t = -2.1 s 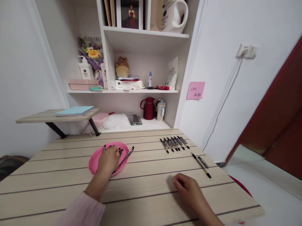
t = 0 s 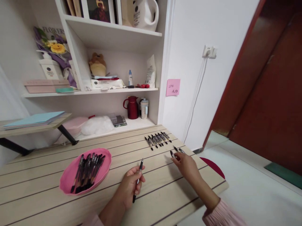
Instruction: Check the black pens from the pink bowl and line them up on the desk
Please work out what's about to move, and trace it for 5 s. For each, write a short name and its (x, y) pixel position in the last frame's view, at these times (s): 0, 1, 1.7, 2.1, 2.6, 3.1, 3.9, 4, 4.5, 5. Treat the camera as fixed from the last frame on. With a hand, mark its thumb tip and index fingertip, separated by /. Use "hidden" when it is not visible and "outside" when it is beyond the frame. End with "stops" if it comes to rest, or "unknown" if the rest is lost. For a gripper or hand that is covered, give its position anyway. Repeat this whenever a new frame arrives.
black pen: (138, 180) (150, 185) stops
left hand: (143, 172)/(144, 168) (156, 177)/(157, 172) (156, 176)/(157, 174) (154, 172)/(157, 175) (153, 172)/(156, 176) (153, 172)/(155, 176) (152, 174)/(155, 175) stops
right hand: (173, 159)/(174, 160) (178, 158)/(180, 158) (178, 158)/(180, 160) (153, 161)/(156, 168) (154, 161)/(152, 167) (153, 162)/(152, 168) (168, 153)/(168, 153) (177, 154)/(177, 155) (185, 161)/(183, 162) (183, 160)/(183, 161)

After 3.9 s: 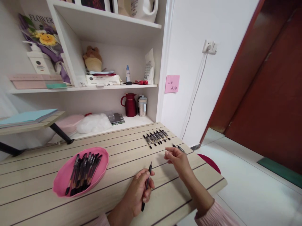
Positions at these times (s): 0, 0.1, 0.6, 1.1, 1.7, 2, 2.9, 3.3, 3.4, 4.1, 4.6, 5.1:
black pen: (147, 186) (147, 185) (148, 185) (147, 182) (150, 181) (150, 181) (150, 178) (149, 180) (150, 178) (171, 156) (178, 155) (175, 160)
left hand: (151, 173)/(154, 175) (151, 173)/(154, 175) (152, 173)/(155, 176) (152, 174)/(155, 176) (152, 173)/(155, 176) (152, 173)/(155, 175) (153, 173)/(155, 176) (151, 171)/(154, 172) (149, 170)/(150, 169) (145, 167)/(146, 163) (148, 170)/(151, 169) (111, 161)/(112, 160)
right hand: (167, 152)/(167, 151) (176, 153)/(176, 154) (184, 159)/(182, 160) (182, 158)/(182, 159) (186, 159)/(190, 163) (187, 159)/(191, 162) (180, 156)/(183, 158) (178, 156)/(181, 159) (170, 162)/(174, 170) (177, 164)/(176, 168) (182, 162)/(183, 162) (170, 175)/(171, 180)

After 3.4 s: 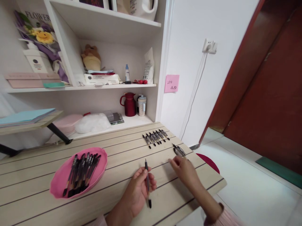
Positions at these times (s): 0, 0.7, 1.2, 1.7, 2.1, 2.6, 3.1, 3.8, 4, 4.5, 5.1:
black pen: (148, 183) (170, 158) (177, 156) (174, 162) stops
black pen: hidden hidden hidden hidden hidden (138, 180) (138, 181) (140, 183) stops
clear and black pen cap: hidden hidden hidden hidden hidden (141, 157) (141, 157) (142, 161) (144, 158) (153, 154) (166, 157)
left hand: (148, 171)/(149, 170) (144, 168)/(145, 164) (147, 171)/(150, 170) (109, 162)/(111, 161) (92, 172)/(92, 174) (145, 167)/(142, 172) (144, 168)/(144, 173) (146, 170)/(145, 174) (146, 171)/(146, 170) (145, 174)/(148, 174) (145, 174)/(148, 174)
right hand: (169, 162)/(173, 170) (176, 164)/(176, 169) (181, 162)/(183, 162) (169, 175)/(170, 180) (167, 178)/(169, 184) (140, 153)/(141, 161) (139, 155)/(141, 160) (141, 157)/(138, 158) (144, 153)/(140, 153) (153, 147)/(149, 148) (168, 159)/(169, 161)

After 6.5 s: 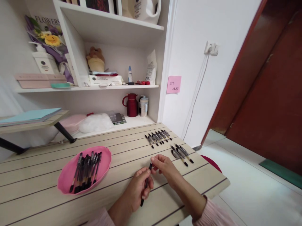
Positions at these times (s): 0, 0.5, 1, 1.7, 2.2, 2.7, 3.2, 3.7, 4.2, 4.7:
black pen: (146, 185) (145, 184) (145, 185) (144, 181) (149, 179) (150, 176) (150, 176) (150, 176) (150, 169) (176, 158)
left hand: (150, 170)/(153, 174) (150, 168)/(152, 174) (150, 168)/(152, 174) (149, 169)/(152, 173) (150, 169)/(153, 173) (151, 169)/(154, 173) (151, 169)/(154, 173) (151, 169)/(154, 174) (143, 164)/(144, 161) (146, 166)/(149, 163)
right hand: (151, 158)/(153, 165) (150, 159)/(149, 164) (149, 159)/(148, 164) (179, 155)/(177, 156) (181, 162)/(183, 164) (182, 163)/(182, 161) (183, 161)/(183, 162) (183, 159)/(184, 163) (152, 186)/(153, 192) (182, 167)/(182, 169)

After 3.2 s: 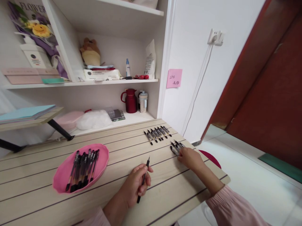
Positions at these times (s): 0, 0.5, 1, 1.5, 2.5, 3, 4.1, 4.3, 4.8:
black pen: (143, 180) (144, 181) (145, 172) (175, 157) (178, 161) stops
clear and black pen cap: hidden hidden hidden hidden hidden hidden (138, 152) (142, 146) (146, 148)
left hand: (148, 167)/(151, 171) (149, 167)/(151, 172) (141, 162)/(141, 159) (143, 164)/(146, 161) (109, 160)/(110, 159) (93, 170)/(92, 168) (141, 162)/(141, 164) (140, 165)/(142, 164) (137, 162)/(140, 162)
right hand: (182, 158)/(182, 159) (183, 156)/(183, 160) (150, 184)/(150, 190) (181, 163)/(181, 166) (167, 177)/(169, 183) (164, 182)/(166, 188) (136, 146)/(137, 153) (143, 142)/(142, 146) (146, 151)/(147, 150)

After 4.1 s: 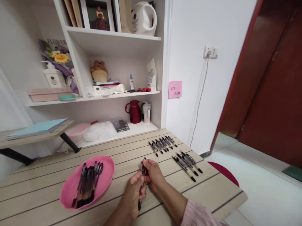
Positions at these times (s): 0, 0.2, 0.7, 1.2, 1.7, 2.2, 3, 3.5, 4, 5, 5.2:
black pen: (142, 187) (142, 188) (140, 190) (142, 192) (143, 196) (142, 195) stops
clear and black pen cap: (144, 164) (148, 158) (152, 160) (171, 164) stops
left hand: (147, 175)/(147, 178) (147, 178)/(148, 177) (143, 176)/(146, 175) (147, 179)/(149, 179) (148, 179)/(149, 183) (147, 178)/(149, 183) stops
right hand: (142, 158)/(143, 166) (149, 154)/(148, 158) (152, 163)/(153, 162) (173, 166)/(174, 168) (145, 168)/(149, 174) (148, 168)/(145, 173) (154, 161)/(152, 162) (184, 179)/(184, 179) (185, 176)/(182, 174) (188, 180)/(184, 181) (185, 176)/(181, 172)

